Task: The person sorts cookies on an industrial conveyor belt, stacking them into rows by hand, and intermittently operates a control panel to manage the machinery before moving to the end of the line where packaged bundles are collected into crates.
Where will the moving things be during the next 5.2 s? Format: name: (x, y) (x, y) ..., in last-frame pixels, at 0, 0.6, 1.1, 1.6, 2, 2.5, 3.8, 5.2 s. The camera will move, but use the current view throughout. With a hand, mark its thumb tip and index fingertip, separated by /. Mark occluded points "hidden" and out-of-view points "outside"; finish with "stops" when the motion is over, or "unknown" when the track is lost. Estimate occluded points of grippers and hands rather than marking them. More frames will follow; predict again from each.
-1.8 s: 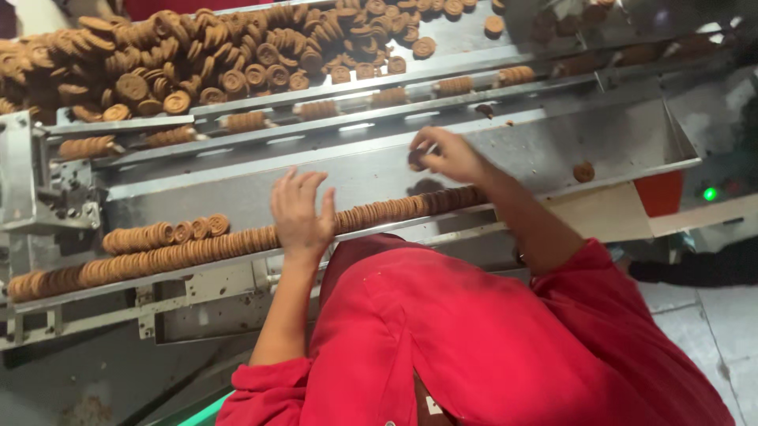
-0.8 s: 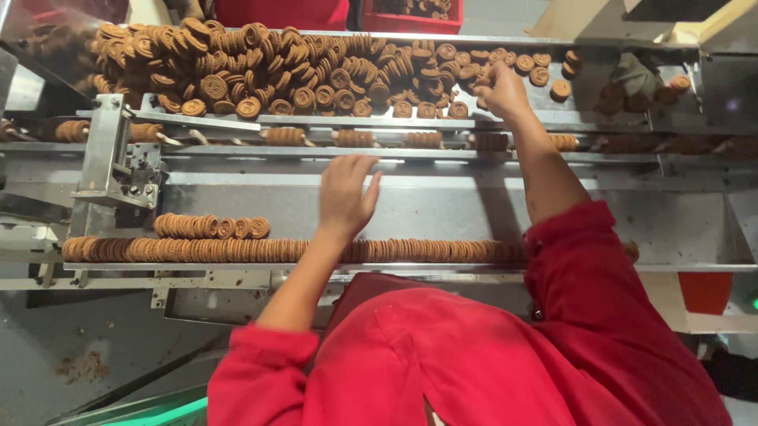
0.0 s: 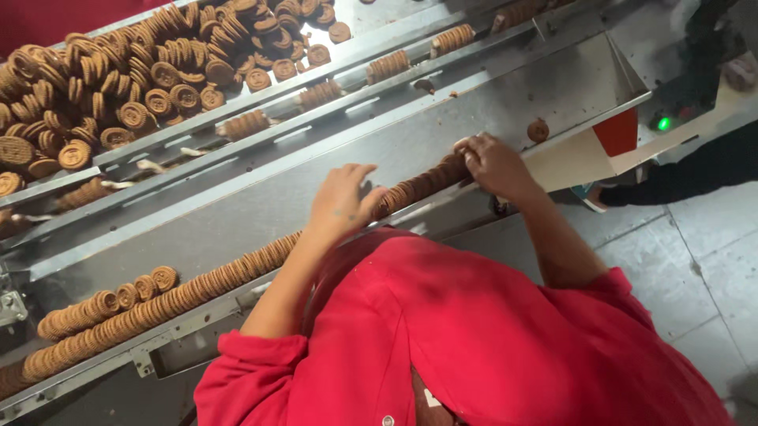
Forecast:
short stack of brown cookies: (456, 167) (435, 172) (323, 81) hidden hidden hidden hidden hidden
short stack of brown cookies: hidden hidden hidden hidden (416, 181) (405, 191) hidden hidden
left hand: (384, 191)/(374, 167) (420, 186)/(406, 164) (276, 229)/(264, 217) (290, 224)/(281, 210) (387, 193)/(376, 171) (386, 202)/(376, 175) (245, 258)/(234, 246) (223, 230)/(202, 200)
right hand: (468, 154)/(461, 147) (439, 185)/(424, 165) (319, 101)/(305, 74) (394, 95)/(402, 47) (436, 157)/(439, 152) (415, 202)/(406, 174) (276, 50)/(272, 19) (244, 216)/(209, 203)

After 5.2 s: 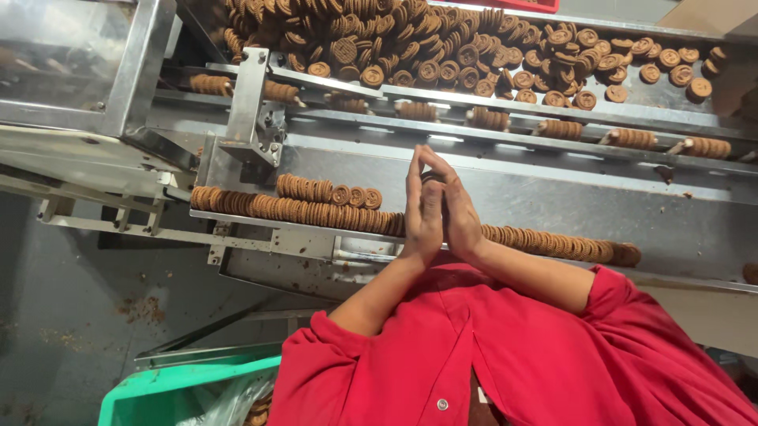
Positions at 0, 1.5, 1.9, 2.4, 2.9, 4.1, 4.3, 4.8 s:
stack of round brown cookies: (432, 181) (295, 230) (296, 225) (299, 231) (331, 215) (373, 227) (379, 227) (391, 228)
three round brown cookies: hidden hidden hidden hidden (430, 175) (452, 178) stops
left hand: (430, 187)/(420, 156) (277, 235)/(281, 219) (279, 229)/(284, 214) (281, 234)/(286, 218) (315, 215)/(322, 199) (354, 224)/(364, 209) (361, 225)/(369, 210) (372, 226)/(379, 210)
right hand: (454, 186)/(428, 161) (351, 56)/(353, 44) (359, 85)/(343, 73) (364, 77)/(355, 61) (429, 188)/(423, 171) (536, 119)/(535, 110) (558, 123)/(556, 115) (608, 125)/(605, 112)

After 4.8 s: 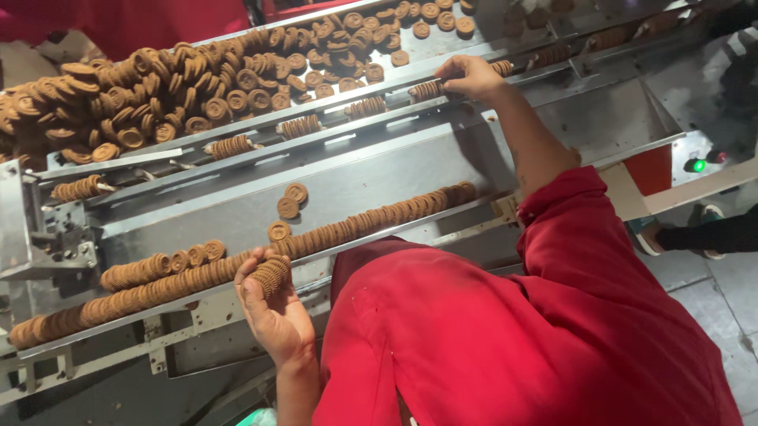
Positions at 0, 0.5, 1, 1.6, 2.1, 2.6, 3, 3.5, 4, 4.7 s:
stack of round brown cookies: (270, 276) (287, 269) (313, 264) (348, 182) (405, 94) hidden hidden hidden hidden hidden
short stack of brown cookies: hidden hidden hidden hidden hidden hidden hidden (446, 192) (439, 146) hidden
left hand: (247, 284)/(251, 263) (265, 275)/(270, 257) (292, 269)/(295, 250) (328, 178)/(320, 149) (304, 199)/(290, 183) (323, 203)/(293, 189) (343, 205)/(325, 176) (432, 194)/(421, 194) (431, 202)/(417, 196) (415, 208)/(405, 198)
right hand: (446, 87)/(439, 76) (495, 73)/(486, 64) (505, 58)/(510, 37) (347, 192)/(330, 159) (397, 91)/(396, 78) (341, 178)/(335, 153) (452, 148)/(457, 135) (442, 196)/(442, 173) (432, 161)/(431, 149) (418, 156)/(420, 125)

